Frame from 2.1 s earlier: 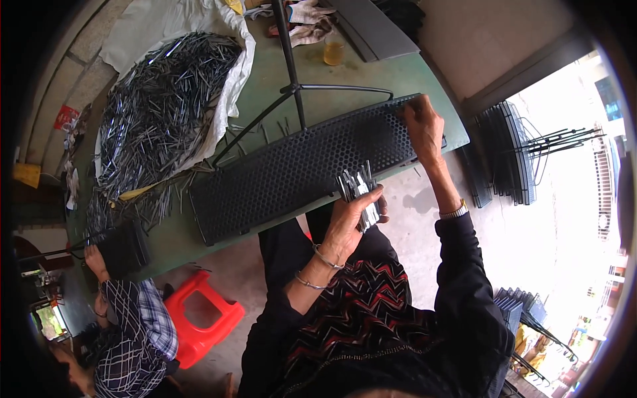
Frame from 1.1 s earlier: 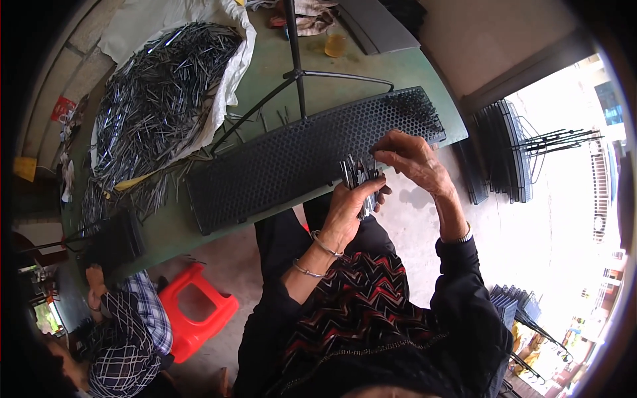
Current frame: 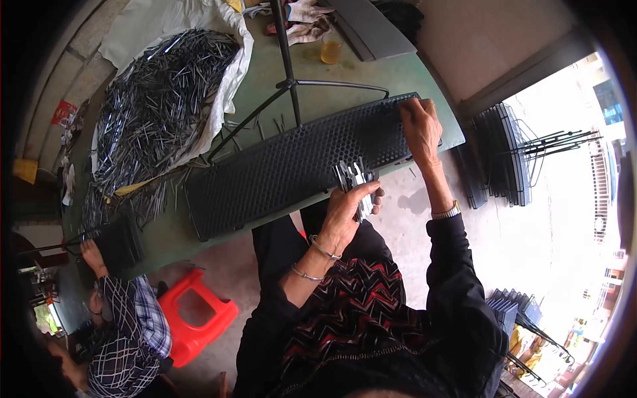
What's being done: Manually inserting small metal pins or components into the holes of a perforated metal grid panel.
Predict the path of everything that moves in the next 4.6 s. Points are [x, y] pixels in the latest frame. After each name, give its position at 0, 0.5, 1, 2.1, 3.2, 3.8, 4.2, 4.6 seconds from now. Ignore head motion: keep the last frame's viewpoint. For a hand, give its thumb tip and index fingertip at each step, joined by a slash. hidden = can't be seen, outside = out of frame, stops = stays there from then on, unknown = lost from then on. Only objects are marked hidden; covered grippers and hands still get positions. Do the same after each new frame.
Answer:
right hand: [404, 107]/[406, 104] [400, 109]/[402, 104] [383, 178]/[380, 175] [415, 108]/[416, 108] [387, 174]/[384, 172] [431, 120]/[432, 119] [426, 118]/[427, 117] [423, 118]/[423, 115]

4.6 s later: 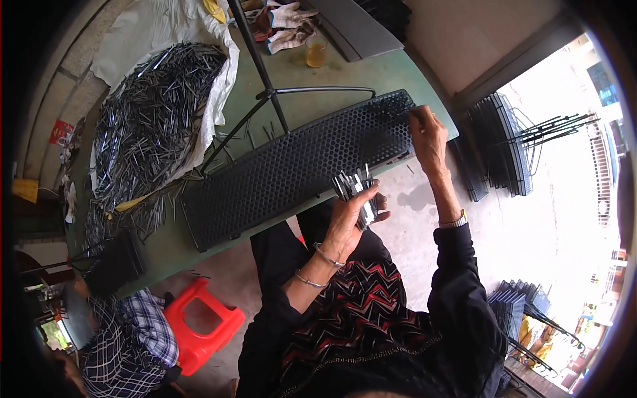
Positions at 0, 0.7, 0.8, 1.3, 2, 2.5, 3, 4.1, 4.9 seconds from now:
right hand: [414, 116]/[414, 113] [403, 133]/[402, 127] [385, 162]/[382, 158] [383, 173]/[382, 178] [386, 169]/[383, 169] [426, 117]/[426, 114] [408, 120]/[410, 114] [412, 121]/[412, 115] [390, 179]/[386, 174]

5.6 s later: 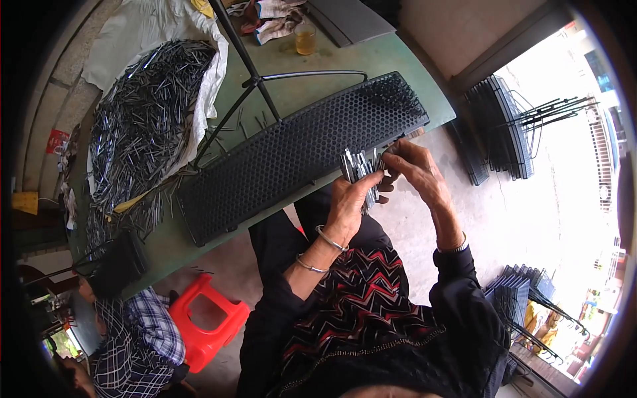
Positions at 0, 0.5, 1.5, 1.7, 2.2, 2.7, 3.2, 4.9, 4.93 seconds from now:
bundle of thin metal pins: [362, 173] [361, 174] [349, 167] [346, 165] [357, 175] stops
left hand: [380, 171]/[383, 167] [380, 174]/[383, 169] [364, 157]/[365, 155] [361, 159]/[365, 157] [377, 174]/[378, 169] [378, 174]/[381, 171] [375, 174]/[377, 174] [373, 179]/[375, 174] [373, 180]/[375, 175]
right hand: [389, 158]/[385, 156] [390, 157]/[385, 158] [380, 178]/[377, 168] [374, 183]/[374, 174] [381, 161]/[379, 163] [386, 160]/[385, 162] [388, 164]/[383, 161] [382, 163]/[382, 168] [383, 162]/[382, 167]

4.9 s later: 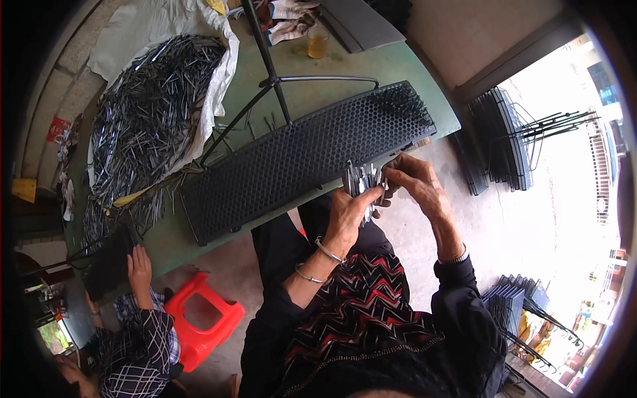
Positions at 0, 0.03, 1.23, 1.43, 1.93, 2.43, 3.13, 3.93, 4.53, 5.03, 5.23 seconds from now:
left hand: [380, 186]/[381, 181] [379, 186]/[381, 181] [382, 184]/[384, 186] [384, 183]/[384, 184] [387, 182]/[387, 183] [388, 183]/[388, 183] [394, 186]/[396, 184] [390, 187]/[387, 188] [389, 186]/[389, 189] [392, 182]/[392, 183] [383, 173]/[383, 172]
right hand: [390, 171]/[389, 175] [390, 170]/[389, 174] [429, 115]/[427, 113] [424, 116]/[425, 113] [404, 165]/[402, 166] [433, 122]/[435, 121] [398, 179]/[398, 178] [441, 124]/[441, 122] [424, 132]/[428, 126] [394, 172]/[391, 169] [400, 153]/[398, 151]

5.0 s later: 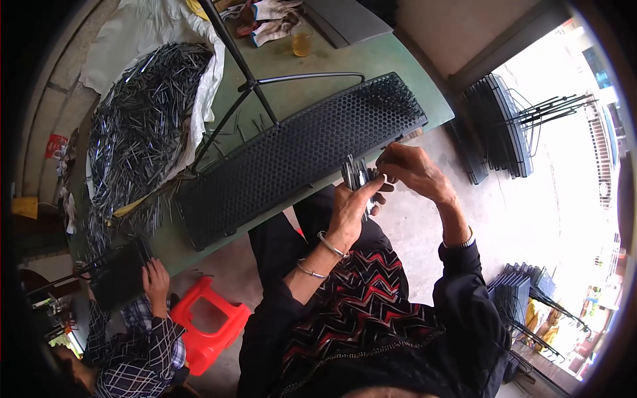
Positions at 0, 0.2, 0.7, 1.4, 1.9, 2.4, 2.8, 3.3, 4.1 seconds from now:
bundle of thin metal pins: [360, 180] [351, 176] [349, 179] [344, 176] [343, 175] stops
left hand: [383, 177]/[383, 178] [373, 168]/[374, 167] [367, 169]/[370, 167] [362, 168]/[364, 167] [359, 165]/[361, 166] [359, 165]/[361, 165] [358, 165]/[362, 166] [355, 163]/[360, 160] [361, 164]/[364, 160]
right hand: [385, 166]/[383, 164] [389, 147]/[387, 145] [377, 88]/[381, 87] [366, 87]/[367, 82] [364, 93]/[365, 87] [357, 89]/[361, 83] [361, 79]/[364, 74] [361, 130]/[363, 126] [366, 152]/[367, 153]

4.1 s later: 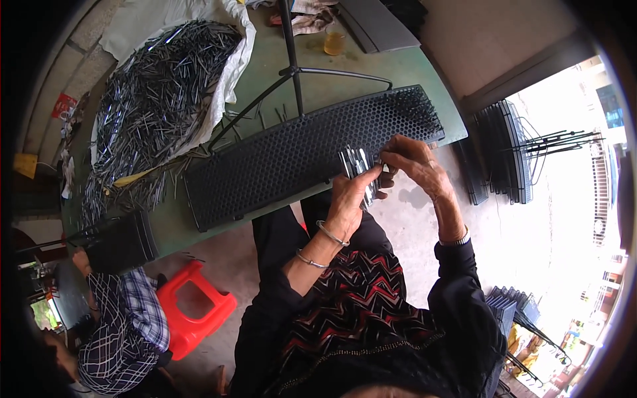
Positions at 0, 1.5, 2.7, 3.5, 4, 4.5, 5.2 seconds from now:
left hand: [380, 167]/[383, 164] [368, 162]/[372, 161] [378, 177]/[380, 174] [381, 175]/[385, 172] [378, 175]/[385, 173] [380, 174]/[385, 173] [381, 167]/[383, 170]
right hand: [387, 157]/[386, 158] [386, 168]/[389, 159] [387, 163]/[384, 165] [414, 101]/[414, 98] [412, 101]/[413, 99] [409, 103]/[409, 100] [398, 118]/[400, 112]

